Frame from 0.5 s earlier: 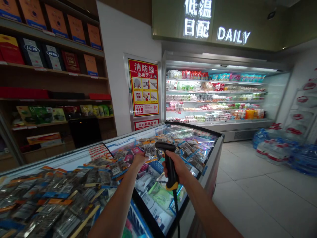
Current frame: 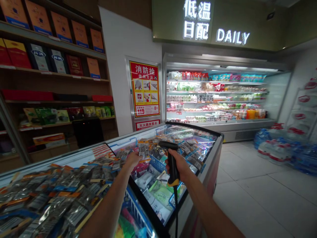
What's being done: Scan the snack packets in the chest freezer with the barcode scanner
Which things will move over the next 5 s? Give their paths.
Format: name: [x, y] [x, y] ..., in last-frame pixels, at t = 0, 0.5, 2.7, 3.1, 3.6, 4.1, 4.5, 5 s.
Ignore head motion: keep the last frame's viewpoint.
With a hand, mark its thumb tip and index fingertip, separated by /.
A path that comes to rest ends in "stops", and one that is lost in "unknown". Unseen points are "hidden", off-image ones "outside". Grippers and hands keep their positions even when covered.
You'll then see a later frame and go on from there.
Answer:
black and yellow barcode scanner: [172, 163] [178, 163] [174, 166] [172, 166] [177, 165] [181, 163] [195, 161] [202, 164]
small clear snack packet with orange edge: [144, 149] [127, 161] hidden hidden hidden hidden hidden hidden
small clear snack packet with barcode: hidden hidden [146, 145] [140, 159] [124, 158] hidden hidden hidden
large dark snack packet with orange edge: hidden hidden hidden [137, 176] [137, 176] [127, 172] [126, 185] [126, 185]
left hand: [141, 157]/[142, 159] [121, 163]/[123, 158] [142, 151]/[143, 150] [136, 161]/[138, 157] [133, 164]/[133, 164] [133, 172]/[132, 171] [149, 166]/[148, 163] [179, 167]/[176, 164]
right hand: [169, 149]/[166, 155] [176, 150]/[173, 156] [172, 151]/[169, 157] [170, 152]/[168, 159] [174, 151]/[172, 157] [178, 151]/[176, 157] [193, 149]/[191, 154] [198, 152]/[196, 157]

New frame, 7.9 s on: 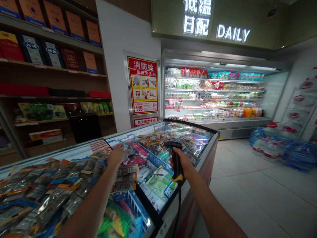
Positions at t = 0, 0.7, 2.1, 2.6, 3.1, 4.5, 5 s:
black and yellow barcode scanner: [176, 161] [188, 158] [172, 165] [167, 164] [170, 163] [177, 156] [183, 157]
small clear snack packet with orange edge: hidden [155, 143] [144, 141] [140, 141] hidden hidden hidden
left hand: [125, 154]/[126, 147] [157, 148]/[157, 144] [143, 145]/[142, 145] [139, 145]/[139, 144] unknown
right hand: [174, 148]/[171, 154] [187, 147]/[184, 151] [168, 150]/[165, 157] [164, 150]/[161, 156] [167, 149]/[164, 155] [177, 145]/[173, 150] [184, 147]/[179, 151]

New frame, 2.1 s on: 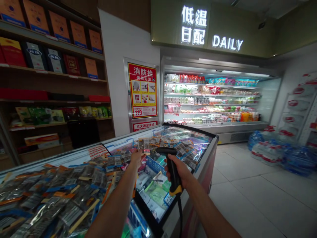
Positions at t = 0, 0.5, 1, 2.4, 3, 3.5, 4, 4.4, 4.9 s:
black and yellow barcode scanner: [172, 170] [167, 170] [170, 168] [177, 161] [182, 162] [178, 167] [178, 168] [167, 168] [168, 167]
small clear snack packet with orange edge: hidden hidden hidden hidden [159, 154] [138, 165] stops
right hand: [168, 155]/[165, 162] [164, 155]/[161, 162] [167, 154]/[164, 160] [177, 150]/[173, 155] [183, 151]/[179, 155] [178, 154]/[174, 159] [177, 156]/[173, 161] [167, 156]/[162, 160] [167, 156]/[163, 159]

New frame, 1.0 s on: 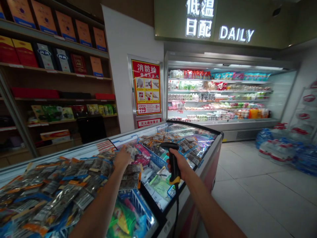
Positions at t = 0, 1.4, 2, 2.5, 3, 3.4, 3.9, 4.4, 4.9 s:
black and yellow barcode scanner: [173, 163] [180, 156] [185, 157] [181, 162] [181, 162] [170, 162] [171, 161] [170, 164] [160, 169]
small clear snack packet with orange edge: hidden hidden [163, 149] [143, 160] [143, 160] [143, 160] [143, 160] [145, 157] [143, 151]
right hand: [170, 149]/[168, 155] [180, 146]/[176, 150] [187, 147]/[182, 151] [181, 150]/[177, 154] [180, 151]/[177, 156] [170, 151]/[166, 155] [170, 151]/[166, 153] [169, 151]/[165, 157] [161, 154]/[155, 160]

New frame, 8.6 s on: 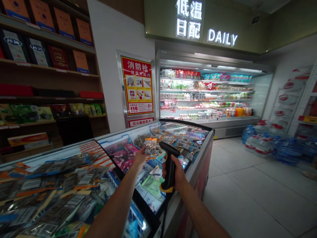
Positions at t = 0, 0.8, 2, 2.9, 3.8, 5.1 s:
black and yellow barcode scanner: [170, 167] [166, 167] [180, 163] [189, 162] [172, 168] [174, 167]
small clear snack packet with orange edge: hidden hidden hidden hidden [150, 151] [89, 162]
right hand: [171, 154]/[165, 159] [164, 151]/[159, 158] [179, 149]/[175, 154] [187, 149]/[184, 154] [170, 151]/[166, 158] [170, 151]/[166, 157]

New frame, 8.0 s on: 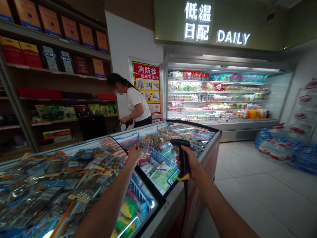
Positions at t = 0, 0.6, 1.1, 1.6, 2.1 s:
black and yellow barcode scanner: [183, 159] [191, 158] [204, 158] [207, 159] [188, 159]
small clear snack packet with orange edge: [144, 145] [120, 155] hidden hidden hidden
small clear snack packet with barcode: hidden hidden hidden [175, 150] [165, 148]
left hand: [143, 149]/[142, 148] [119, 155]/[117, 151] [163, 148]/[160, 144] [177, 151]/[175, 149] [161, 154]/[162, 149]
right hand: [181, 146]/[178, 152] [188, 147]/[186, 151] [202, 147]/[200, 151] [205, 147]/[202, 152] [185, 146]/[181, 151]

